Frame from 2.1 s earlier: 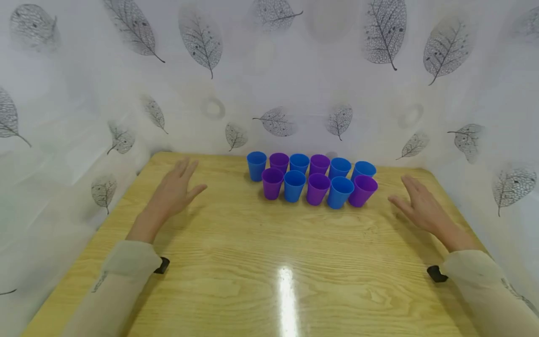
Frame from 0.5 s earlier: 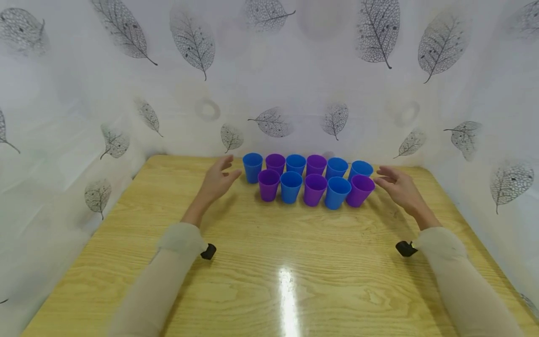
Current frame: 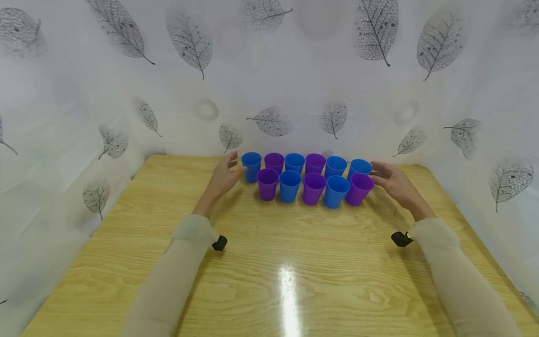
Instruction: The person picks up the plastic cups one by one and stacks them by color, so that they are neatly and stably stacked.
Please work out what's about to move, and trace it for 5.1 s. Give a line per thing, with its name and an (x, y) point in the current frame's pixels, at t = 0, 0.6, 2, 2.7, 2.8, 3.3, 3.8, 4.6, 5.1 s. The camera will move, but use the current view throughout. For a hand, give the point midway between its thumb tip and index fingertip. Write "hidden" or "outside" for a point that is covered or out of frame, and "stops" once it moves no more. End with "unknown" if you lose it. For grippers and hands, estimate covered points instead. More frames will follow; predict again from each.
blue plastic cup: (252, 167) (252, 166) (250, 167) (244, 176) (242, 178) (238, 186) (237, 197) (251, 221) (257, 224)
blue plastic cup: (359, 168) (359, 168) (360, 169) (383, 176) (386, 176) (395, 181) (395, 188) (368, 207) (333, 210)
left hand: (241, 159) (248, 158) (250, 161) (243, 171) (242, 172) (237, 182) (236, 194) (251, 218) (256, 220)
right hand: (371, 168) (367, 167) (364, 168) (388, 167) (390, 168) (399, 174) (400, 182) (371, 200) (334, 204)

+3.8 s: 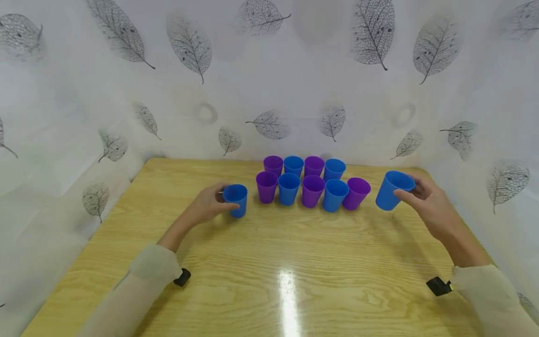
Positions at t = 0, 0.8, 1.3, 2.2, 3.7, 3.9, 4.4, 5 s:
blue plastic cup: (237, 200) (251, 224) (256, 227) (257, 227) (258, 234) stops
blue plastic cup: (393, 190) (367, 209) (332, 213) (281, 200) (257, 222) stops
left hand: (236, 197) (250, 220) (256, 223) (259, 220) stops
right hand: (398, 184) (370, 202) (333, 206) (281, 192) (289, 198) (307, 192) (342, 178) (347, 181)

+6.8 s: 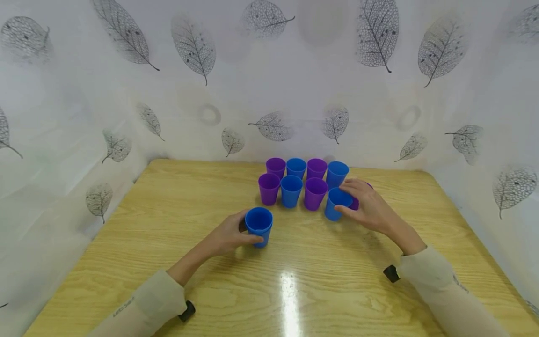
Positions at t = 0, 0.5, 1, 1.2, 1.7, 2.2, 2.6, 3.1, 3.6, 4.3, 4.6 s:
blue plastic cup: (338, 204) (339, 211) (342, 227) (343, 230) (342, 231) (340, 232) (328, 231) (310, 223) (297, 212) (278, 198) (266, 200)
right hand: (338, 199) (340, 208) (341, 223) (341, 226) (342, 226) (340, 227) (327, 225) (309, 215) (296, 204) (277, 188) (264, 190)

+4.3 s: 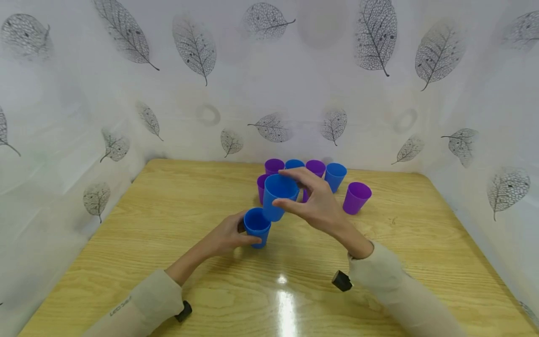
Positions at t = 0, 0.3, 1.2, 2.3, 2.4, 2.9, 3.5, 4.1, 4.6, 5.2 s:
blue plastic cup: (279, 197) (267, 199) (257, 219) hidden hidden (257, 218) stops
right hand: (276, 188) (263, 190) (262, 208) (325, 178) (331, 176) (348, 167) (347, 166) (336, 169) (335, 170) (338, 165)

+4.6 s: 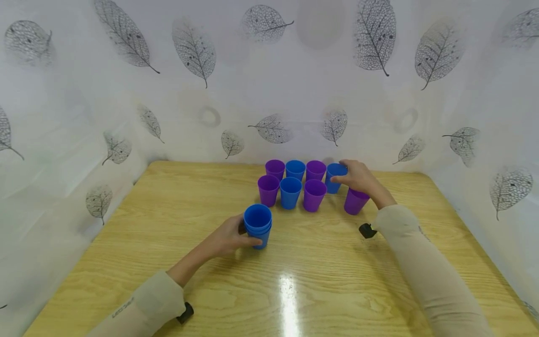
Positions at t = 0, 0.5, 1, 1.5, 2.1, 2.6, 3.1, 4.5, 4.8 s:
blue plastic cup: (335, 178) (338, 174) (343, 166) (347, 160) (352, 175) (353, 197) (338, 215) (272, 210) (265, 201)
right hand: (336, 170) (339, 166) (345, 158) (349, 152) (353, 167) (353, 190) (338, 210) (272, 206) (264, 195)

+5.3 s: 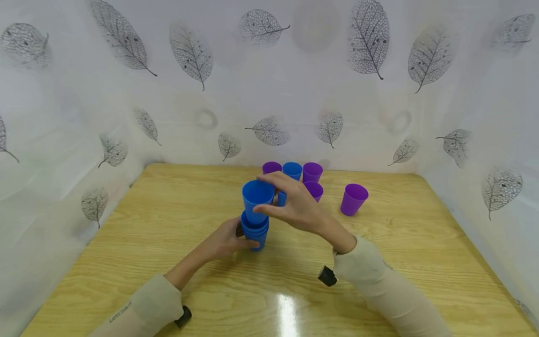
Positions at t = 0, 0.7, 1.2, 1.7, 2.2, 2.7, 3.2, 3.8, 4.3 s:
blue plastic cup: (258, 201) (254, 216) stops
right hand: (256, 195) (266, 201) (278, 194) (289, 187) (292, 184) (288, 188) stops

